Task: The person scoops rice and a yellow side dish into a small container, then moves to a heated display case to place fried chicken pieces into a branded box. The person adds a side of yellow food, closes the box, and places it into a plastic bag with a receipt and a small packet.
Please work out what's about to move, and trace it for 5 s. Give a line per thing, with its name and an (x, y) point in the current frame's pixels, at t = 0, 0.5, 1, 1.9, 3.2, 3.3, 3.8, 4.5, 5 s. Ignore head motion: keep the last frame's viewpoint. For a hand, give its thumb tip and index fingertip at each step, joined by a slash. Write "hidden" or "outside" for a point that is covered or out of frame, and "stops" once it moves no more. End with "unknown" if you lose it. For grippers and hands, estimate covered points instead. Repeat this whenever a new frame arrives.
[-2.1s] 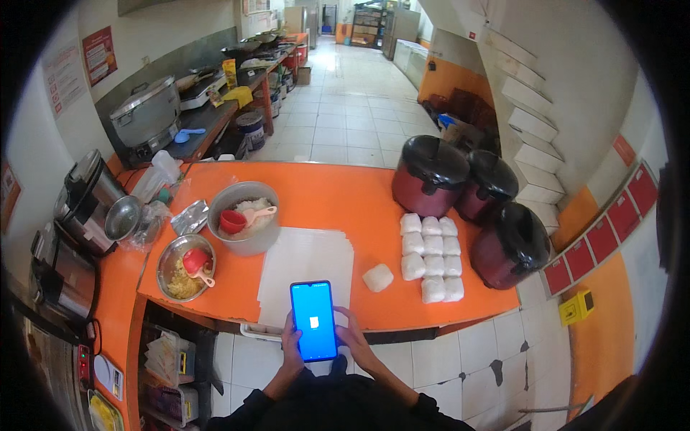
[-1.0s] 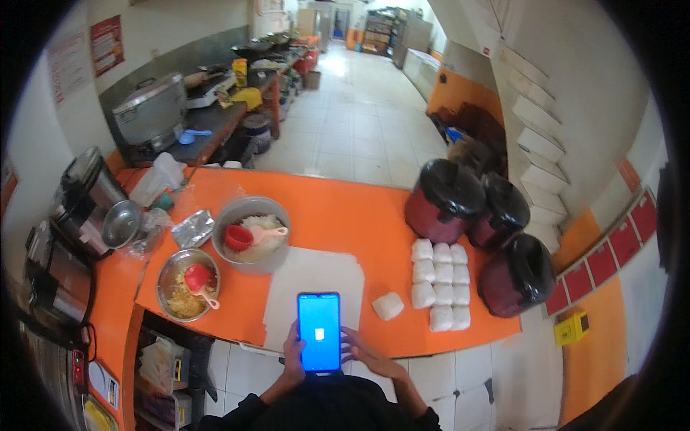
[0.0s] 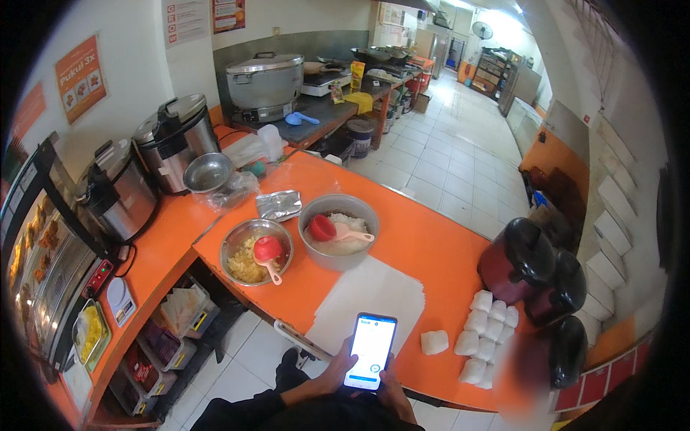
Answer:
smartphone: (370, 351) (342, 322) (304, 296) (296, 287) stops
small red plastic cup: (267, 249) (267, 249) (271, 258) (240, 224) (244, 204) (243, 203) (253, 223) (264, 247) (242, 228)
peach plastic rice paddle: (272, 270) (272, 270) (272, 270) (256, 255) (251, 265) (251, 263) (271, 259) (255, 239) (271, 262)
portion of yellow scrambled egg: (247, 264) (247, 264) (247, 264) (247, 264) (242, 260) (242, 260) (257, 255) (248, 238) (242, 227)
left hand: (357, 354)/(358, 335) (289, 293)/(298, 279) (265, 257)/(285, 252) (245, 237)/(232, 220) (248, 214)/(243, 204) (248, 214)/(240, 202) (249, 238)/(246, 214) (259, 264)/(261, 238) (245, 244)/(237, 220)
right hand: (381, 366)/(375, 349) (345, 326)/(351, 325) (305, 305)/(322, 304) (270, 256)/(274, 258) (252, 272)/(262, 276) (251, 269)/(261, 274) (277, 264)/(281, 268) (250, 260)/(256, 255) (264, 268)/(267, 271)

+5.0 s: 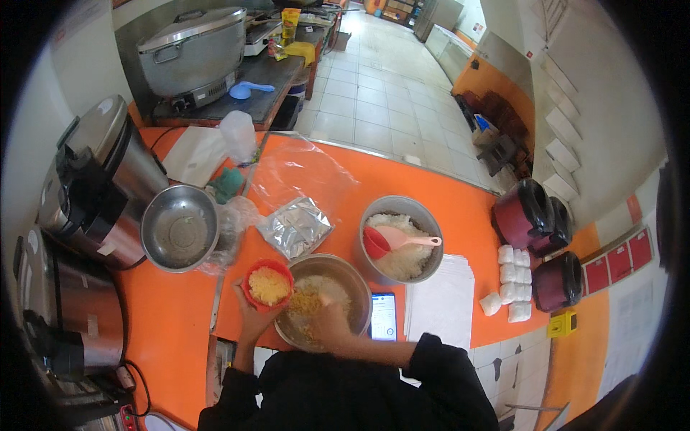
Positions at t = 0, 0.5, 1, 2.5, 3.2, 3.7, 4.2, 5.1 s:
small red plastic cup: (267, 286) (279, 274) (279, 267) (303, 304) (303, 301) (282, 305) (263, 288) (271, 277)
peach plastic rice paddle: (323, 305) (312, 298) (331, 320) (337, 298) (316, 308) (332, 292) (308, 313) (339, 294)
portion of yellow scrambled egg: (268, 284) (279, 274) (279, 267) (315, 304) (298, 305) (286, 305) (262, 288) (272, 276)
left hand: (287, 304)/(251, 276) (295, 290)/(262, 268) (292, 283)/(265, 262) (315, 327)/(293, 289) (314, 322)/(297, 280) (294, 329)/(271, 286) (280, 308)/(247, 279) (285, 296)/(255, 262)
right hand: (318, 316)/(320, 316) (319, 314)/(321, 311) (342, 332)/(345, 330) (352, 296)/(366, 297) (331, 336)/(332, 328) (348, 304)/(349, 303) (313, 330)/(313, 325) (343, 300)/(346, 294)

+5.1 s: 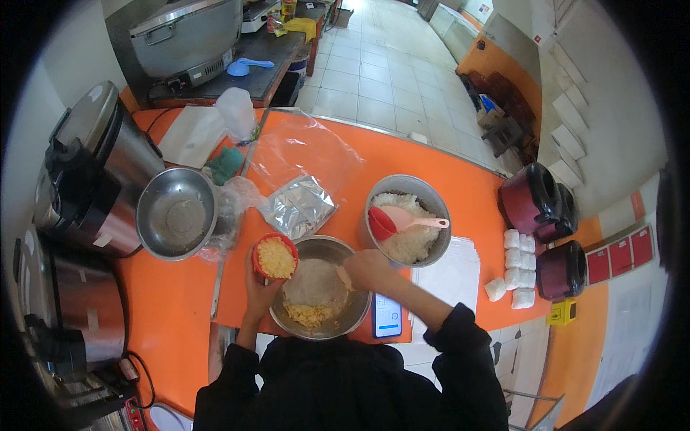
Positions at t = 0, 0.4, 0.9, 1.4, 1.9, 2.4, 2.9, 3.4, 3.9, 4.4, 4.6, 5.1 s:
small red plastic cup: (275, 259) (281, 260) (264, 254) (287, 285) (297, 291) (277, 283) (282, 286) (282, 280) (260, 276) (256, 269) (258, 265) (250, 256)
peach plastic rice paddle: (345, 277) (314, 312) (314, 293) (333, 281) (311, 305) (325, 297) (302, 294) (304, 291) (301, 299) (298, 306) (294, 289) (300, 297)
portion of yellow scrambled egg: (276, 258) (281, 260) (263, 254) (293, 287) (288, 284) (283, 282) (286, 283) (274, 278) (262, 272) (255, 265) (258, 260) (250, 251)
left hand: (289, 278)/(258, 243) (296, 281)/(258, 249) (284, 276)/(241, 248) (302, 302)/(275, 270) (307, 309)/(289, 278) (294, 304)/(263, 269) (299, 311)/(271, 270) (292, 298)/(272, 279) (277, 297)/(239, 265) (273, 283)/(237, 268) (275, 279)/(238, 262) (269, 271)/(236, 250)
right hand: (349, 283)/(353, 277) (324, 317)/(332, 314) (328, 297)/(334, 301) (347, 301)/(347, 295) (320, 337)/(319, 334) (342, 317)/(340, 312) (320, 308)/(312, 312) (324, 309)/(313, 319) (326, 283)/(333, 285) (305, 319)/(309, 315) (303, 301)/(306, 297) (320, 292)/(323, 287)

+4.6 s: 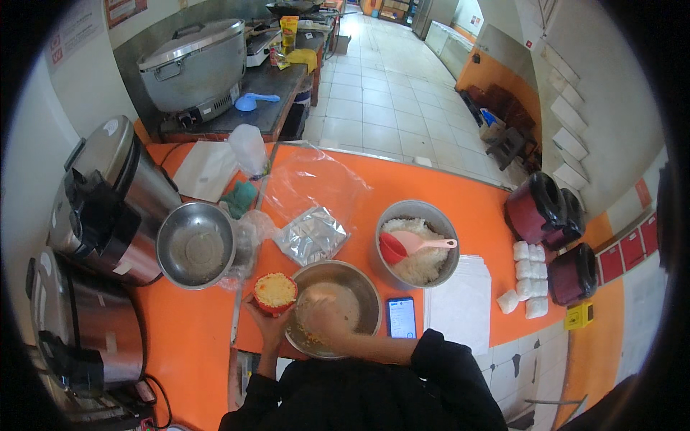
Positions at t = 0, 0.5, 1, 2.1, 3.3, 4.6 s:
peach plastic rice paddle: (310, 315) (317, 322) (303, 308) (310, 334) (340, 349) (315, 328)
left hand: (292, 306)/(255, 290) (286, 298)/(253, 279) (279, 299)/(249, 282) (276, 300)/(247, 285) (292, 296)/(261, 279) (291, 293)/(262, 278)
right hand: (320, 326)/(323, 321) (336, 316)/(338, 311) (326, 312)/(329, 305) (324, 326)/(322, 322) (350, 336)/(349, 330) (329, 333)/(330, 329)

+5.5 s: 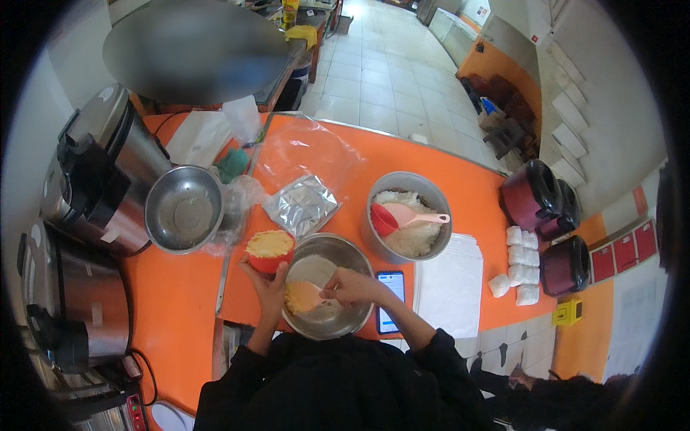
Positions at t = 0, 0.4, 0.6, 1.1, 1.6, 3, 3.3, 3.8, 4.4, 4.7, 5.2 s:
small red plastic cup: (270, 250) (259, 251) (268, 259) (293, 270) (274, 274) (439, 303) (447, 295) (351, 296) (297, 272) stops
peach plastic rice paddle: (308, 295) (315, 283) (335, 266) (313, 277) (340, 263) (339, 292) stops
portion of yellow scrambled egg: (270, 244) (258, 245) (270, 255) (300, 266) (279, 276) hidden hidden hidden (462, 294) stops
left hand: (284, 262)/(253, 251) (277, 263)/(244, 250) (284, 273)/(249, 252) (307, 291)/(280, 265) (298, 285)/(254, 272) (424, 331)/(414, 287) (425, 326)/(415, 287) (412, 334)/(419, 323) (414, 330)/(414, 320) (421, 327)/(422, 323) (418, 317)/(420, 309)
right hand: (322, 294)/(331, 301) (336, 278)/(341, 289) (358, 268)/(356, 275) (326, 312)/(329, 303) (352, 293)/(351, 285) (436, 318)/(431, 304) (445, 309)/(442, 293) (351, 318)/(341, 287) (418, 330)/(412, 318) (460, 332)/(461, 321) (464, 315)/(465, 311)

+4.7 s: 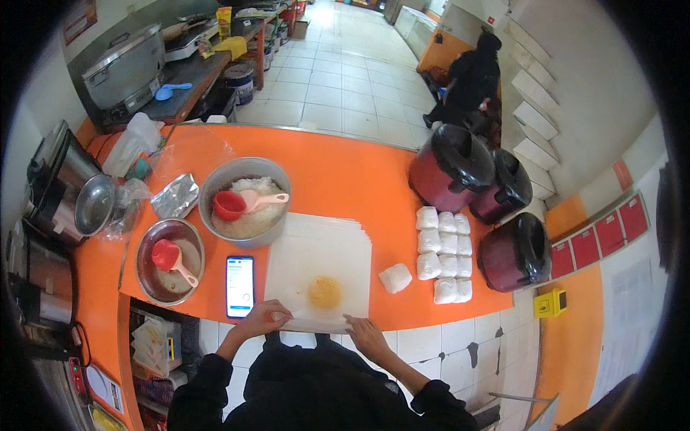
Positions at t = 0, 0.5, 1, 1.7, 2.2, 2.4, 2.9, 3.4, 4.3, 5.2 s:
white wrapping paper sheet: (318, 274) (319, 275) (319, 264) (319, 273) (319, 274) (319, 273) (319, 288) (321, 288) (317, 288) (327, 293)
left hand: (288, 321)/(291, 316) (286, 309)/(286, 301) (290, 290)/(291, 277) (321, 317)/(325, 297) (321, 314)/(327, 294) (320, 314)/(328, 293) (316, 308)/(321, 296) (328, 308)/(337, 293) (326, 286)/(320, 276) (325, 302)/(330, 286)
right hand: (347, 332)/(345, 319) (353, 313)/(354, 309) (345, 288)/(346, 274) (336, 263)/(340, 257) (334, 267)/(339, 257) (337, 268)/(341, 261) (339, 304)/(333, 296) (344, 298)/(346, 284) (323, 294)/(321, 286) (330, 295)/(333, 293)

